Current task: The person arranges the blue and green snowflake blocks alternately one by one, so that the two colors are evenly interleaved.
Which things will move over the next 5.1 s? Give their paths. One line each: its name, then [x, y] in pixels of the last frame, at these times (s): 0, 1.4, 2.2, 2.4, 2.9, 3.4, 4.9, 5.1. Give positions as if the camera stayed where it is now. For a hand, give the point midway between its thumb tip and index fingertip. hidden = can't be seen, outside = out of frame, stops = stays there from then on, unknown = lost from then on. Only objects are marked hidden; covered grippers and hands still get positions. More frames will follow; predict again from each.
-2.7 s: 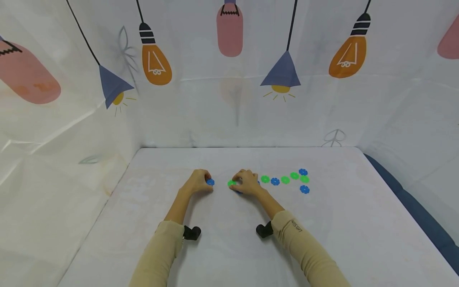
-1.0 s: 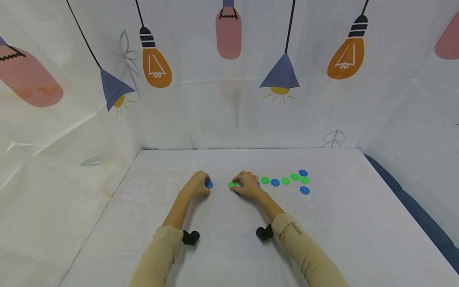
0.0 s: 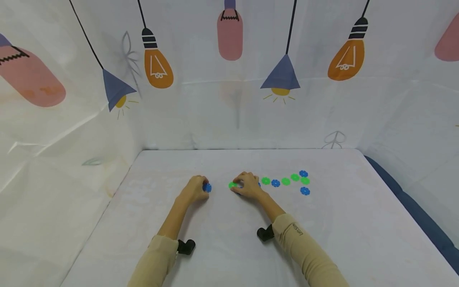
blue snowflake block: [207, 187] [206, 202] stops
green snowflake block: [233, 186] [233, 186] [233, 186] [233, 186] [234, 186] [233, 187] [215, 207] [214, 206]
left hand: [206, 191] [205, 206] stops
right hand: [232, 188] [233, 188] [234, 189] [234, 189] [234, 189] [234, 190] [215, 210] [215, 210]

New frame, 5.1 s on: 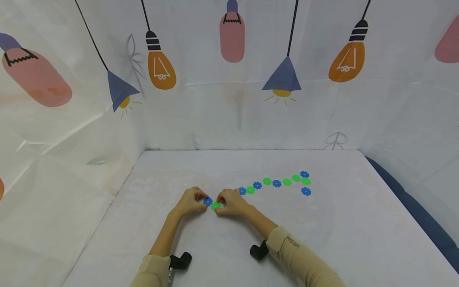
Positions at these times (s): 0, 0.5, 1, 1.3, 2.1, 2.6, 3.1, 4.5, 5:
left hand: [206, 205] [207, 206] [207, 206] [207, 206] [207, 206] [207, 206] [214, 204] [217, 208] [217, 208]
right hand: [217, 209] [216, 209] [217, 208] [216, 208] [221, 202] [237, 194] [241, 195] stops

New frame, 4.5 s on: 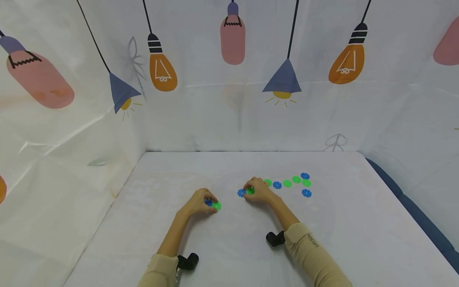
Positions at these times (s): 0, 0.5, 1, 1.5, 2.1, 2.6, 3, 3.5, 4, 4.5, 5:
blue snowflake block: [242, 193] [240, 193] [234, 203] [228, 209] stops
right hand: [245, 196] [244, 197] [237, 206] [231, 212] [229, 211] [228, 211] [228, 210] [228, 210] [231, 207] [250, 196] [254, 196]

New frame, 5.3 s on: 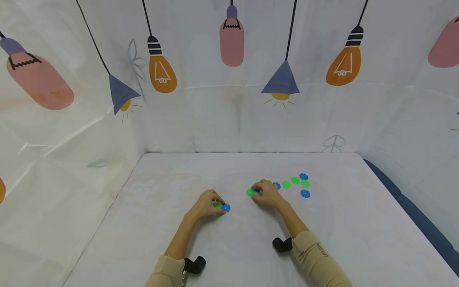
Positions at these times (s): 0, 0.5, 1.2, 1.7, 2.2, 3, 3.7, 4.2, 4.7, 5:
green snowflake block: [250, 192] [250, 193] [250, 194] [249, 193] [244, 194] [245, 195] [246, 198] [244, 200] [236, 209] [235, 209]
right hand: [253, 196] [251, 197] [252, 197] [251, 196] [251, 198] [246, 198] [248, 201] [245, 203] [238, 213] [236, 213]

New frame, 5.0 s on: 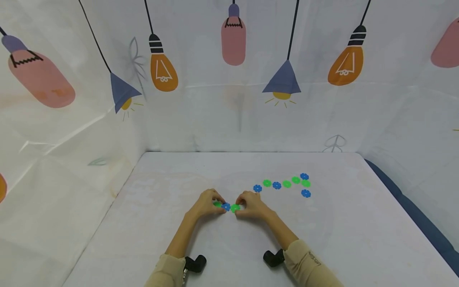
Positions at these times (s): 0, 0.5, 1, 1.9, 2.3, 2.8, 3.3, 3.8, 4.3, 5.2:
left hand: [226, 210] [226, 210] [225, 210] [226, 210] [226, 210] [228, 210] [235, 210] stops
right hand: [237, 212] [237, 212] [236, 211] [236, 211] [237, 212] [237, 212] [240, 206] [255, 195] [261, 194] [260, 193]

